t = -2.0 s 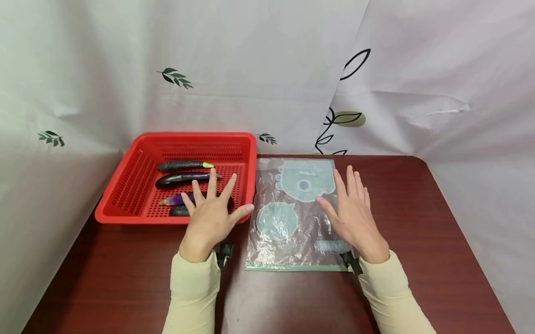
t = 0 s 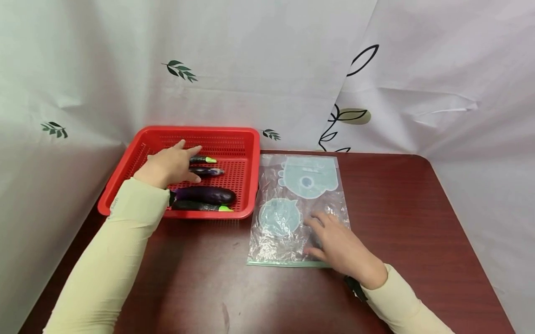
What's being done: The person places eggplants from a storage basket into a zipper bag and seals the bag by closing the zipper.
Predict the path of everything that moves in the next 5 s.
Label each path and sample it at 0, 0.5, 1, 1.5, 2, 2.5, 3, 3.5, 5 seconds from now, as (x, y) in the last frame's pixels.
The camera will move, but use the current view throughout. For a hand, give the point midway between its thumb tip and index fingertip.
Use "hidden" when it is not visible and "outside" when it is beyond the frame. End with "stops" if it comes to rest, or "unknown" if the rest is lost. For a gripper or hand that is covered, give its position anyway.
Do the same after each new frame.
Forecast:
slim dark eggplant: (194, 173) (194, 173) (193, 171) (192, 168) (191, 169) (188, 169) (182, 169) (177, 165) (186, 167)
clear printed zipper bag: (299, 210) (299, 210) (299, 210) (300, 210) (300, 210) (301, 206) (302, 203) (303, 200) (303, 198)
left hand: (193, 164) (191, 174) (191, 178) (188, 170) (186, 171) (180, 171) (168, 172) (162, 168) (164, 174)
right hand: (301, 239) (302, 254) (307, 259) (307, 262) (309, 261) (310, 255) (307, 241) (308, 236) (304, 228)

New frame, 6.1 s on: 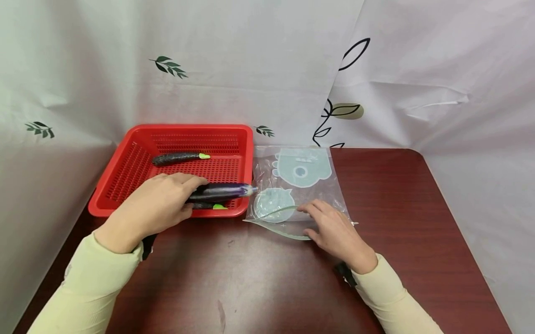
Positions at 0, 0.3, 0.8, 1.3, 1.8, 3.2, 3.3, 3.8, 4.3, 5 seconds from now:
slim dark eggplant: (214, 192) (225, 198) (240, 212) (253, 218) (259, 220) (267, 215) (269, 215) (280, 214) (286, 216) (291, 213)
left hand: (192, 196) (202, 201) (220, 211) (233, 218) (238, 220) (255, 215) (257, 214) (264, 214) (271, 219) (279, 220)
right hand: (298, 224) (298, 223) (298, 222) (298, 221) (297, 221) (305, 211) stops

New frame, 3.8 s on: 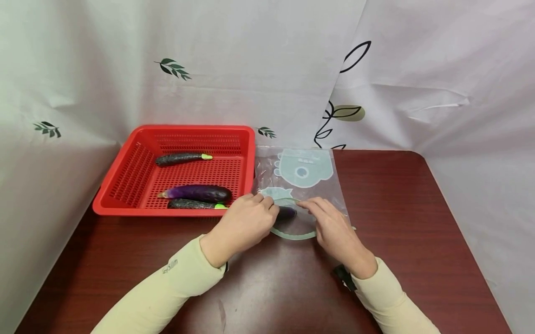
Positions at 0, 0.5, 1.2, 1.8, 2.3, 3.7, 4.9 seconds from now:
slim dark eggplant: (280, 214) (287, 216) (291, 213) (295, 208) (295, 207) stops
left hand: (265, 213) (272, 219) (279, 220) (288, 220) (287, 222) (288, 220) (247, 210)

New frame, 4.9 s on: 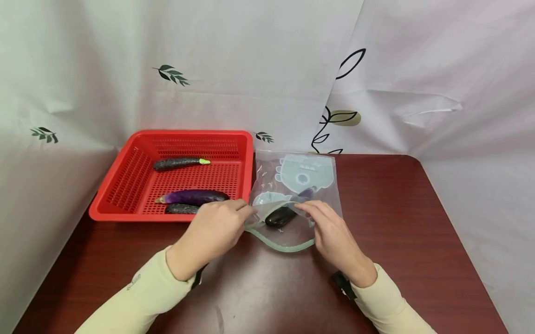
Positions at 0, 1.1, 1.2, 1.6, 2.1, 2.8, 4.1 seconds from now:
left hand: (245, 215) (184, 184) (182, 184) (170, 181) (168, 193) (167, 197) (166, 200)

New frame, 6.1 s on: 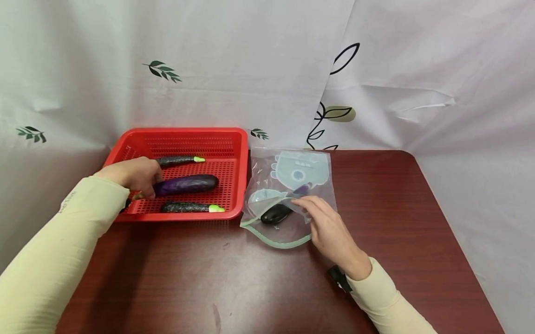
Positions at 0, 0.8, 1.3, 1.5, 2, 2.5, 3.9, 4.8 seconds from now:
thick purple eggplant: (181, 185) (179, 178) (183, 178) (184, 178) (185, 181) (189, 186) (206, 197) (219, 207)
left hand: (149, 195) (149, 189) (152, 189) (153, 189) (153, 194) (157, 199) (172, 212) (185, 221)

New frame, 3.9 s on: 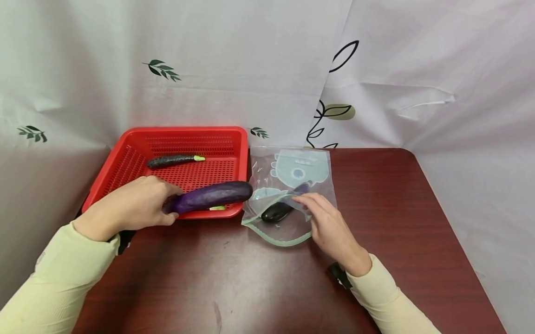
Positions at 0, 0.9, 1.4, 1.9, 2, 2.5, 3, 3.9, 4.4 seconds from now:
thick purple eggplant: (206, 196) (220, 205) (227, 208) (233, 210) (235, 211) (245, 219) (252, 224) (260, 224) (267, 225)
left hand: (172, 210) (186, 219) (193, 221) (198, 224) (199, 225) (208, 231) (214, 237) (226, 240) (234, 242)

